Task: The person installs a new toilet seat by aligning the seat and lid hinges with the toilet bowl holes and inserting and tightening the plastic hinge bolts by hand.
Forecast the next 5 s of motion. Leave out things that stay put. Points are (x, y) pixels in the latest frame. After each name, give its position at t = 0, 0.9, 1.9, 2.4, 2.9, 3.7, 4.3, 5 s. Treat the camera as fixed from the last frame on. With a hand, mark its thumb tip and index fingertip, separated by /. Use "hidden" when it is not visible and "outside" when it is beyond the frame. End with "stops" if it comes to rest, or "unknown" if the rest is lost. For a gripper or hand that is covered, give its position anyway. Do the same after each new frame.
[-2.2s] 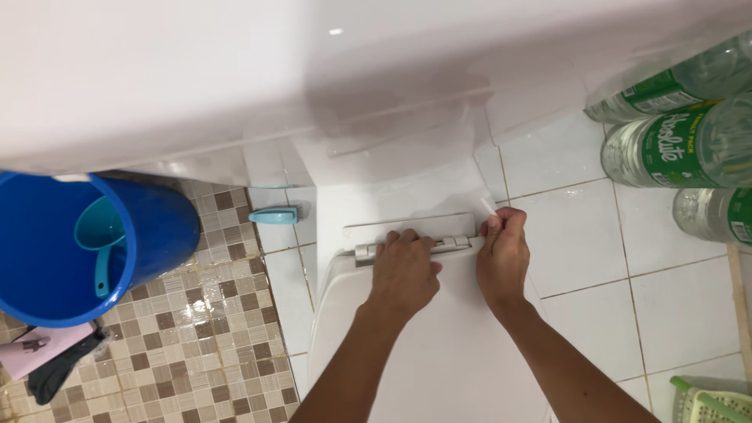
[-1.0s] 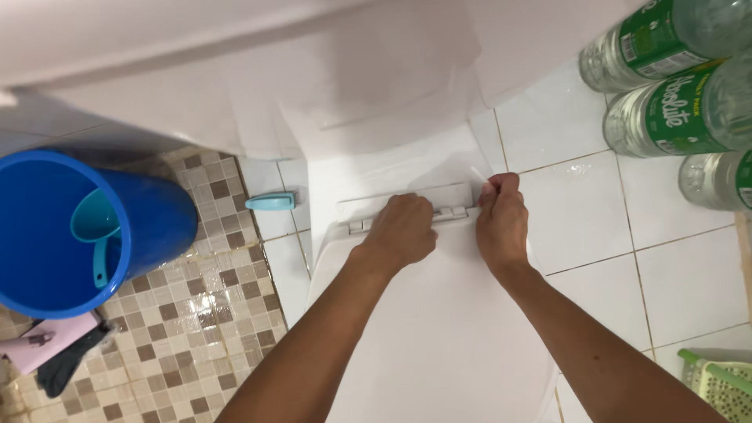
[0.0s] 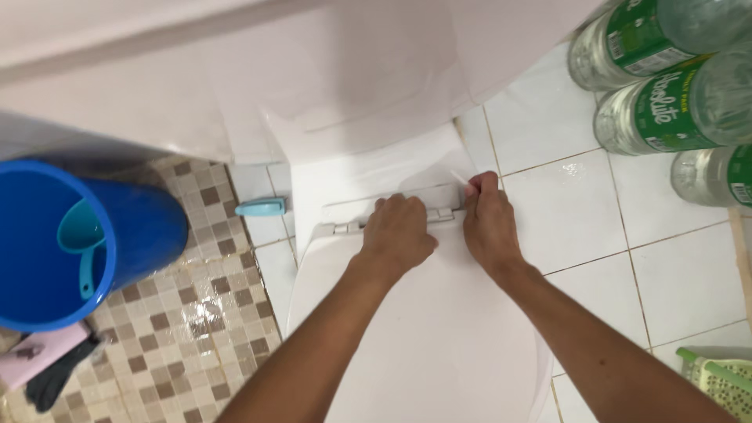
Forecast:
white toilet seat with lid: (416, 338) (415, 337) (408, 327) (410, 327) (415, 327) (412, 327) stops
white plastic hinge pin: (461, 180) (460, 187) (469, 161) (471, 162) (475, 167) stops
left hand: (421, 241)/(412, 228) (439, 236)/(413, 229) (435, 221)/(424, 203) (449, 237)/(459, 201) (448, 240)/(458, 206) (444, 240)/(451, 210) (443, 241)/(452, 211) (442, 241)/(444, 216)
right hand: (471, 189)/(472, 190) (470, 195)/(476, 195) (476, 168)/(477, 173) (478, 173)/(482, 174) stops

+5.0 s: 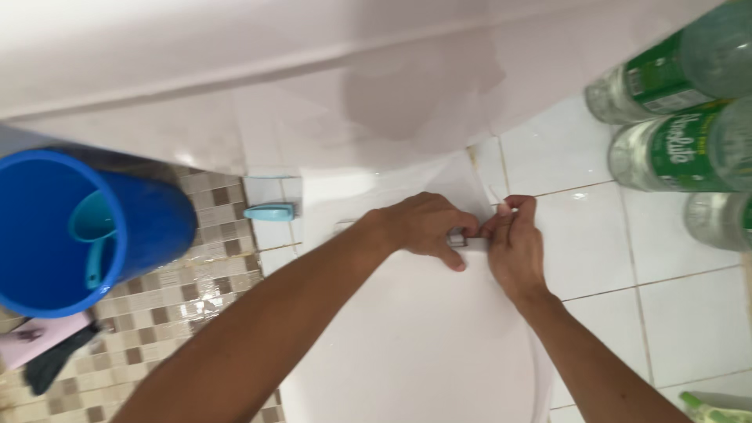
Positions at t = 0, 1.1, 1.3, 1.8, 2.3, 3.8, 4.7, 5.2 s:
white toilet seat with lid: (416, 355) (414, 364) (418, 364) (415, 371) (412, 351) (428, 367) (415, 354) (429, 363)
white plastic hinge pin: (497, 199) (484, 200) (478, 192) (468, 199) (412, 215) (478, 216) (485, 221) (498, 234)
left hand: (457, 272)/(460, 246) (446, 264)/(433, 259) (444, 266)/(435, 261) (444, 266)/(433, 252) (403, 267)/(394, 241) (445, 247)/(429, 246) (444, 254)/(436, 249) (399, 267)/(404, 240)
right hand: (504, 207)/(504, 207) (492, 204)/(494, 206) (487, 200)/(487, 200) (473, 204)/(477, 202) (423, 212)/(424, 217) (489, 226)/(489, 225) (489, 232)/(489, 234) (503, 244)/(505, 244)

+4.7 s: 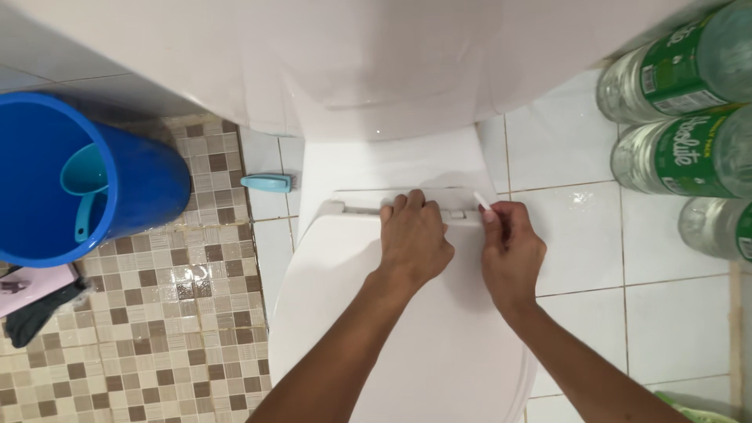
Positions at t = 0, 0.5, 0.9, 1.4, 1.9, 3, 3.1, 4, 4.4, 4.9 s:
white toilet seat with lid: (402, 331) (416, 340) (418, 335) (414, 319) (407, 328) (414, 327) (414, 328) (416, 325) (411, 327) (406, 324)
white plastic hinge pin: (482, 202) (494, 217) (411, 214) (389, 215) (388, 211) (376, 216) (386, 212) (384, 218) (377, 220) (377, 222)
left hand: (438, 234)/(430, 228) (392, 244)/(399, 216) (313, 231)/(306, 210) (337, 235)/(325, 218) (337, 243)/(324, 219) (337, 243)/(326, 218) (333, 244)/(325, 220) (338, 243)/(325, 220) (337, 244)/(321, 221) (333, 244)/(321, 226)
right hand: (486, 213)/(485, 216) (499, 227)/(500, 228) (429, 213)/(426, 209) (402, 210)/(402, 211) (405, 214)/(404, 214) (391, 215)/(398, 218) (402, 214)/(411, 218) (391, 217)/(395, 220) (385, 219)/(392, 226) (383, 218)/(385, 221)

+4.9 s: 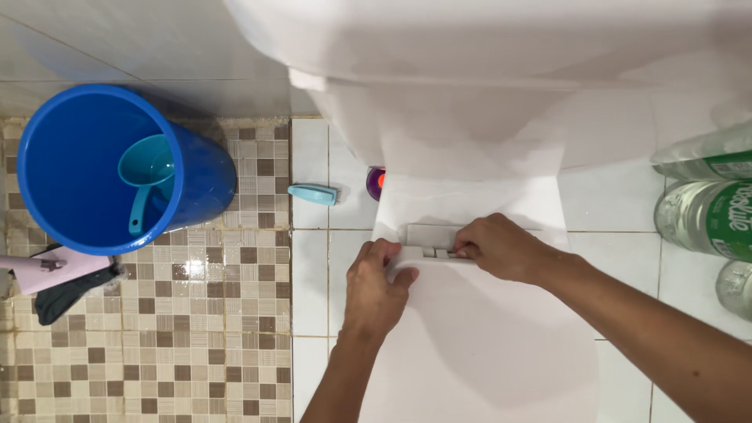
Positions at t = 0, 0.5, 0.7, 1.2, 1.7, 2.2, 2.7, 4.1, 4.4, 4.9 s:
white toilet seat with lid: (479, 364) (486, 363) (484, 363) (477, 364) (476, 372) (477, 376) (470, 381) (478, 375) (483, 378) (484, 382)
right hand: (461, 251)/(460, 255) (462, 247)/(459, 248) (447, 248)/(458, 248) (438, 259)/(459, 251) (442, 257)/(465, 253) (436, 261)/(458, 255) (458, 245)/(458, 249) (445, 261)/(468, 257) (438, 255)/(454, 253) (441, 262)/(452, 259)

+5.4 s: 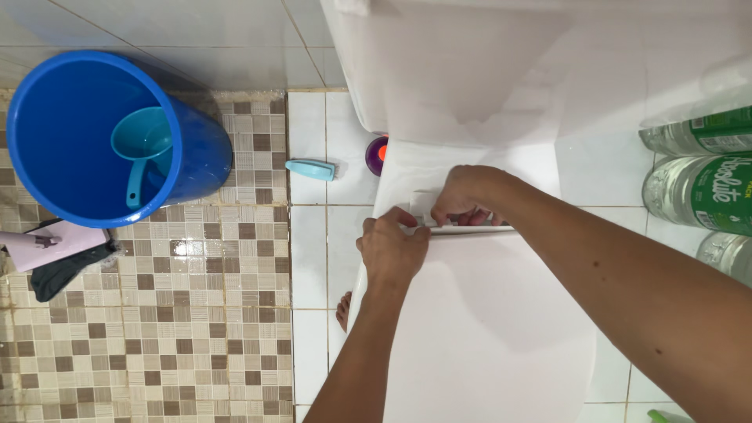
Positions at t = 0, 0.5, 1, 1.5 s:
right hand: (439, 225)/(453, 223) (450, 216)/(447, 218) stops

